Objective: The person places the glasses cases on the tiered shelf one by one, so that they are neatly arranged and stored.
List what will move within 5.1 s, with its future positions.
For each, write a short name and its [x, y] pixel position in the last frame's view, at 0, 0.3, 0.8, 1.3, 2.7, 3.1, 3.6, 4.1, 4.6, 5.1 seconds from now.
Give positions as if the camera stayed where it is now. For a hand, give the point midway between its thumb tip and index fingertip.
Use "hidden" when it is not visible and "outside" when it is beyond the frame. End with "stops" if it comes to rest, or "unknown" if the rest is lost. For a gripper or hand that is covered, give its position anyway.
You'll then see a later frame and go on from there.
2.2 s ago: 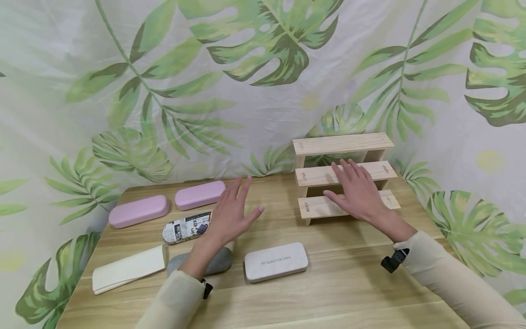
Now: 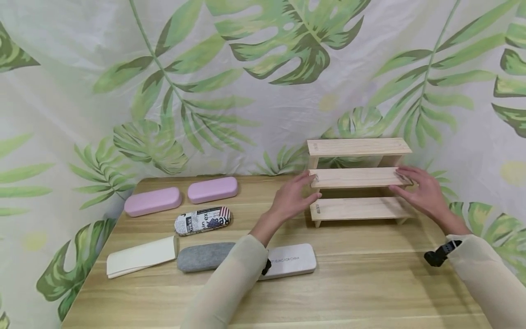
wooden three-tier shelf: [360, 179] [360, 178] [360, 179] [355, 179] [323, 180] [315, 181] [304, 180] [296, 179] [291, 179] [291, 179]
left hand: [308, 185] [309, 184] [310, 186] [305, 186] [272, 185] [262, 184] [253, 185] [246, 185] [242, 185] [240, 185]
right hand: [381, 180] [382, 182] [381, 182] [377, 182] [349, 184] [340, 184] [329, 183] [323, 182] [318, 180] [317, 181]

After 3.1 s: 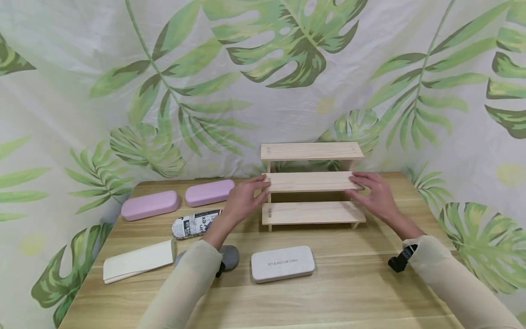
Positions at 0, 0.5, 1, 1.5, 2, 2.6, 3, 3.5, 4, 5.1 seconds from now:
wooden three-tier shelf: [312, 183] [301, 182] [294, 181] [289, 181] stops
left hand: [260, 187] [251, 187] [244, 187] [240, 188] [238, 188] [238, 189] [246, 196] [256, 211] [265, 227] [280, 260]
right hand: [337, 186] [327, 185] [320, 184] [315, 183] [315, 183] [319, 188] [326, 193] [330, 202] [327, 207] [324, 211]

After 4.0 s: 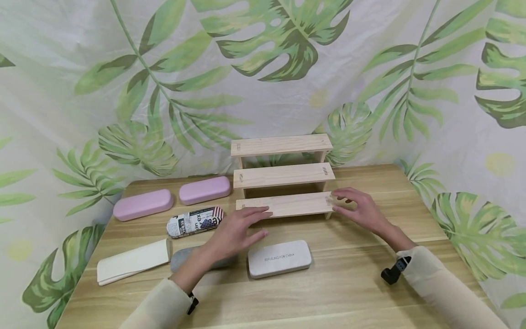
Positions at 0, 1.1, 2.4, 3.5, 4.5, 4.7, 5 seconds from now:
white glasses case with lettering: [279, 259] [279, 259] [279, 258] [276, 224] [278, 180] [279, 171] [283, 162]
left hand: [261, 223] [276, 256] [275, 255] [270, 222] [270, 179] [272, 172] [275, 162]

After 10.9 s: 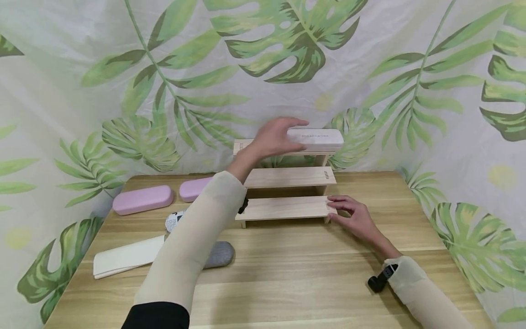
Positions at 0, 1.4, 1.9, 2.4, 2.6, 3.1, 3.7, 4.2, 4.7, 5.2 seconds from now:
left hand: [297, 136] [250, 175] [233, 198] [218, 217] [214, 225] [207, 238] [204, 251] stops

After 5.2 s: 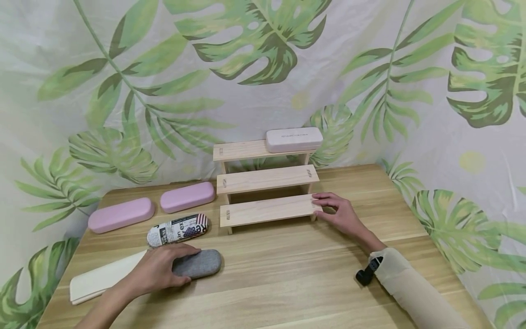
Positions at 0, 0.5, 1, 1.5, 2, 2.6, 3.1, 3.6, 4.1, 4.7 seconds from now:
gray felt glasses case: [188, 266] [189, 259] [189, 245] [190, 225] [198, 204] [202, 180] [212, 166] [223, 153] [228, 149] [236, 148]
left hand: [188, 263] [188, 256] [187, 241] [187, 222] [192, 203] [198, 180] [207, 164] [217, 153] [222, 149] [231, 147]

